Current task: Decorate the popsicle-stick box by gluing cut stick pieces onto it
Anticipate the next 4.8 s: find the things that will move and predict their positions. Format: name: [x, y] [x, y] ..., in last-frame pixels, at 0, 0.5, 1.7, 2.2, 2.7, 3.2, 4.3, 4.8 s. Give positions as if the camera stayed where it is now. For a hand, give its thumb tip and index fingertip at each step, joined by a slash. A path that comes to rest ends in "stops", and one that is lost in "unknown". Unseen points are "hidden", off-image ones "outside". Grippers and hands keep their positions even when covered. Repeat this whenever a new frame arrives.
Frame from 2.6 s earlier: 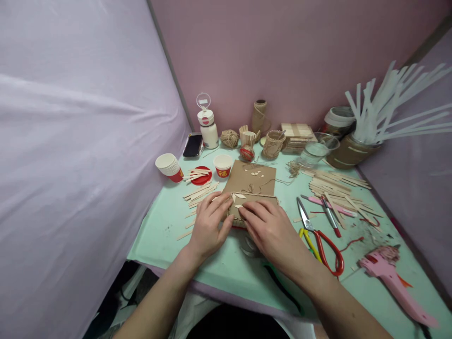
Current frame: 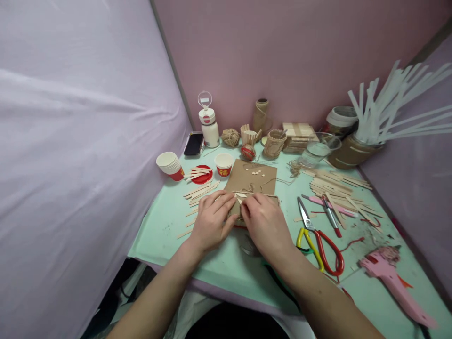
left hand: [236, 213]/[238, 199] [235, 212]/[238, 198] [233, 212]/[239, 198] [234, 212]/[239, 199] [235, 210]/[240, 199] [233, 204]/[238, 193] [231, 207]/[235, 193] [231, 208]/[236, 194]
right hand: [244, 204]/[244, 209] [248, 219]/[239, 207] [249, 213]/[241, 198] [248, 206]/[237, 197] [250, 201]/[238, 196] [254, 201]/[241, 194] [249, 204]/[242, 196] [243, 204]/[245, 205]

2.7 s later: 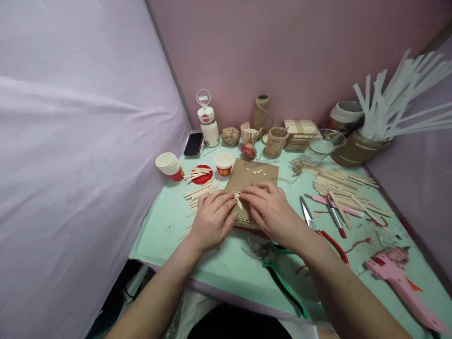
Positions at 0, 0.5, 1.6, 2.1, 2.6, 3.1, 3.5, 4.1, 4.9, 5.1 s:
leaf-shaped wooden stick piece: [239, 203] [239, 203] [239, 203] [239, 202] [242, 200] [243, 200] [249, 231] [225, 250] hidden hidden
left hand: [235, 212]/[240, 201] [233, 206]/[238, 194] [231, 209]/[235, 194] [231, 210]/[236, 195] [225, 213]/[231, 199] [222, 209]/[226, 199] [225, 199]/[230, 192] [200, 233]/[206, 227] [234, 261]/[244, 257] [234, 260]/[243, 254]
right hand: [250, 203]/[238, 197] [254, 202]/[242, 196] [249, 206]/[242, 198] [243, 206]/[246, 206] [247, 203]/[249, 207] [258, 206]/[252, 210] [257, 232]/[257, 241] [235, 253]/[235, 257] [321, 253]/[325, 250] [320, 250]/[321, 244]

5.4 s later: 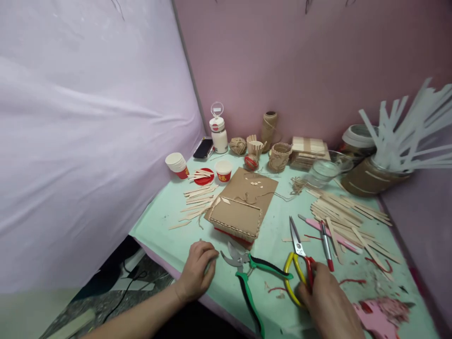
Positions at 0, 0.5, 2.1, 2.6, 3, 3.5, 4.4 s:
pink hot glue gun: [380, 323] [380, 323] hidden [269, 238] [267, 236] [258, 229] [241, 207]
red and yellow handled scissors: [300, 252] [300, 251] [282, 221] stops
leaf-shaped wooden stick piece: [225, 201] [225, 201] [223, 200] [230, 202] [232, 202] [227, 192] [219, 176]
left hand: [212, 260]/[219, 255] [207, 259]/[213, 256] [216, 189]/[218, 193] [226, 197]/[224, 199] [226, 195]/[223, 202] [226, 189]/[224, 195] [214, 171]/[212, 177]

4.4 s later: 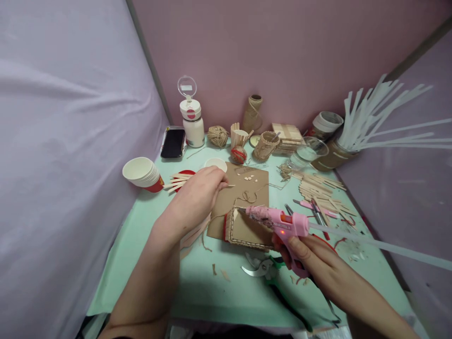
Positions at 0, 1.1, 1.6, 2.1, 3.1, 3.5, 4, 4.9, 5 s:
pink hot glue gun: [282, 225] [282, 226] [287, 228] [314, 238] [348, 247] [354, 249] [354, 255] stops
leaf-shaped wooden stick piece: [230, 186] [231, 186] [235, 189] [247, 197] [247, 212] [247, 212] [247, 212] [241, 211] [241, 211]
left hand: [225, 182]/[223, 191] [226, 183]/[223, 192] [230, 186]/[228, 195] [245, 195]/[244, 199] [233, 207]/[234, 202] [241, 249]/[235, 194] [241, 253]/[233, 196] [240, 252]/[234, 203] [240, 252]/[234, 203]
right hand: [285, 233]/[284, 260] [283, 234]/[289, 265] [290, 239]/[298, 269] [314, 249]/[309, 271] unknown

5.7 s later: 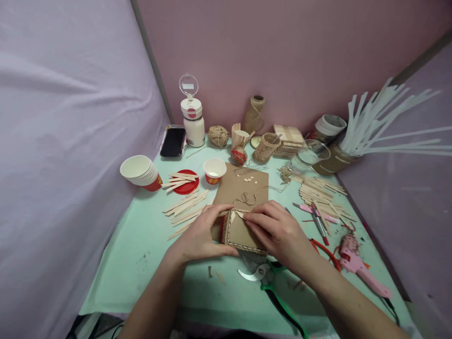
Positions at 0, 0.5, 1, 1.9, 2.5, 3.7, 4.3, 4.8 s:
left hand: [237, 256]/[234, 207] [238, 256]/[235, 208] [238, 256]/[235, 208] [238, 255]/[235, 209] [239, 256]/[236, 209] [239, 253]/[237, 218] [245, 250]/[240, 218] [246, 246]/[241, 218]

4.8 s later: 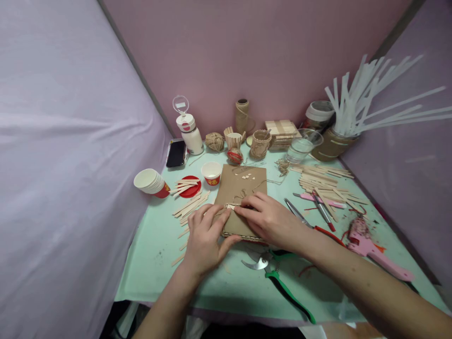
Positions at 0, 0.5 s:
left hand: [238, 234]/[232, 209] [228, 226]/[225, 208]
right hand: [244, 216]/[234, 211] [263, 216]/[249, 205]

